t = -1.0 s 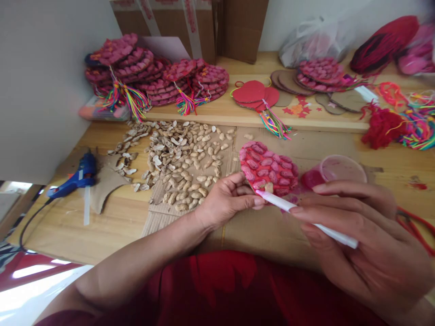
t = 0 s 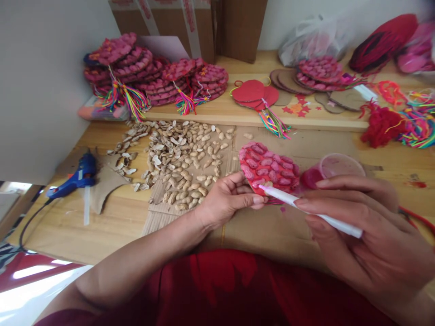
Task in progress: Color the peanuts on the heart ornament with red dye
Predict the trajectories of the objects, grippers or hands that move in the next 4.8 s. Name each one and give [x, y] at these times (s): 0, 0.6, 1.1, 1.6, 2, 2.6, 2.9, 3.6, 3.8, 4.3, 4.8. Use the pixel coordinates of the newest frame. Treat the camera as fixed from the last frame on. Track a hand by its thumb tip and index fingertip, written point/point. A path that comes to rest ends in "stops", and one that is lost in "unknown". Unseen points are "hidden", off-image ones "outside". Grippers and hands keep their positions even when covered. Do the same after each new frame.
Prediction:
white marker with pink tip: [311, 210] [308, 210] [358, 199] [357, 174] [353, 176] [406, 191] [329, 211] [317, 209] [312, 208] [311, 210] [320, 208]
right hand: [307, 216]/[300, 204] [308, 214]/[303, 203] [344, 198]/[346, 185] [351, 168]/[355, 165] [350, 168]/[354, 168] [415, 192]/[404, 176] [324, 216]/[319, 205] [312, 212]/[306, 201] [308, 213]/[303, 200] [307, 214]/[303, 203] [313, 210]/[310, 198]

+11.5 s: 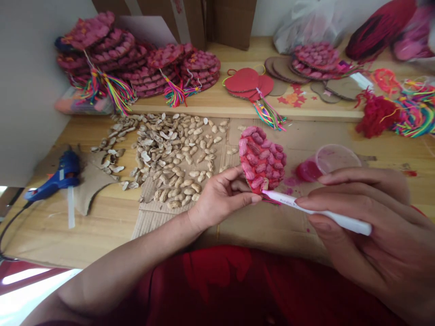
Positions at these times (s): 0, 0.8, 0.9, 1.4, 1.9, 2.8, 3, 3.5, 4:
white marker with pink tip: [317, 211] [313, 205] [312, 206] [312, 208] [320, 209] [324, 203] [320, 206] [328, 204] [320, 203]
left hand: [265, 202]/[261, 178] [261, 193]/[259, 177] [261, 193]/[259, 176] [263, 196]/[259, 175] [259, 190]/[256, 172] [256, 189]/[254, 171] [257, 188]/[254, 172] [257, 190]/[253, 173] [259, 192]/[257, 175]
right hand: [308, 211]/[304, 204] [304, 206]/[301, 199] [304, 207]/[300, 199] [304, 211]/[300, 202] [308, 210]/[304, 205] [315, 205]/[309, 201] stops

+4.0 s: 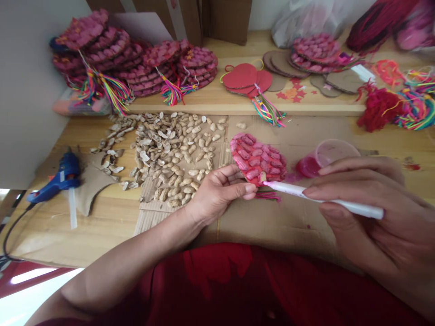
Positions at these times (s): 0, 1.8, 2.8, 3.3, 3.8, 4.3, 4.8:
peanut-covered red heart ornament: [258, 160] [263, 159] [268, 159] [271, 158] [272, 158] stops
white marker with pink tip: [323, 198] [380, 156] outside [350, 195] [346, 196] stops
left hand: [261, 188]/[258, 172] [263, 191]/[260, 176] [265, 197]/[260, 184] [268, 202]/[268, 184] [266, 200]/[269, 191] stops
right hand: [321, 201]/[312, 196] [371, 152]/[371, 152] outside/[432, 157] [343, 197]/[336, 193] [339, 194]/[331, 190] [336, 194]/[334, 188] [336, 194]/[332, 185]

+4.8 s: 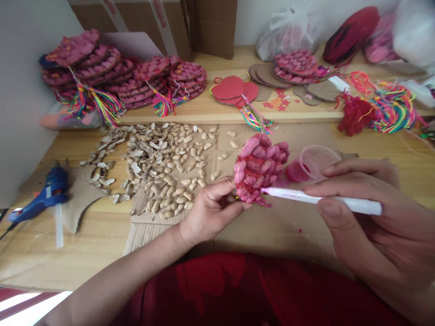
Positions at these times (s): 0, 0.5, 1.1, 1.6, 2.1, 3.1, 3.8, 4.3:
white marker with pink tip: [322, 199] [317, 198] [321, 197] [321, 201] [324, 205] [317, 203] [313, 197] [307, 201]
left hand: [254, 208]/[257, 197] [254, 208]/[256, 195] [252, 205]/[248, 192] [251, 204]/[247, 192] [252, 207]/[249, 185] [251, 204]/[250, 183] [251, 204]/[250, 186] [248, 197]/[245, 177]
right hand: [315, 199]/[310, 192] [311, 198]/[305, 189] [314, 200]/[309, 190] [316, 204]/[309, 198] [314, 204]/[306, 201] [306, 204]/[300, 197] [308, 199]/[302, 190] [303, 205]/[297, 198]

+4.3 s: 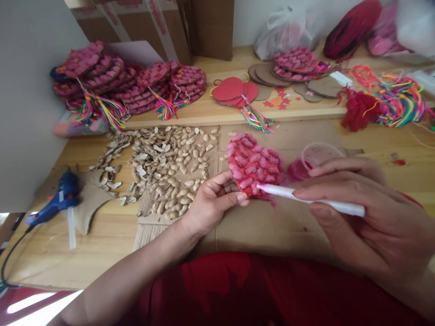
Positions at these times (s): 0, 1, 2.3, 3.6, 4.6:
white marker with pink tip: [311, 198] [381, 160] [396, 161] [318, 207] [400, 162]
right hand: [307, 203]/[300, 195] [374, 157]/[371, 152] [397, 163]/[385, 149] [315, 208]/[306, 200] [402, 157]/[398, 156]

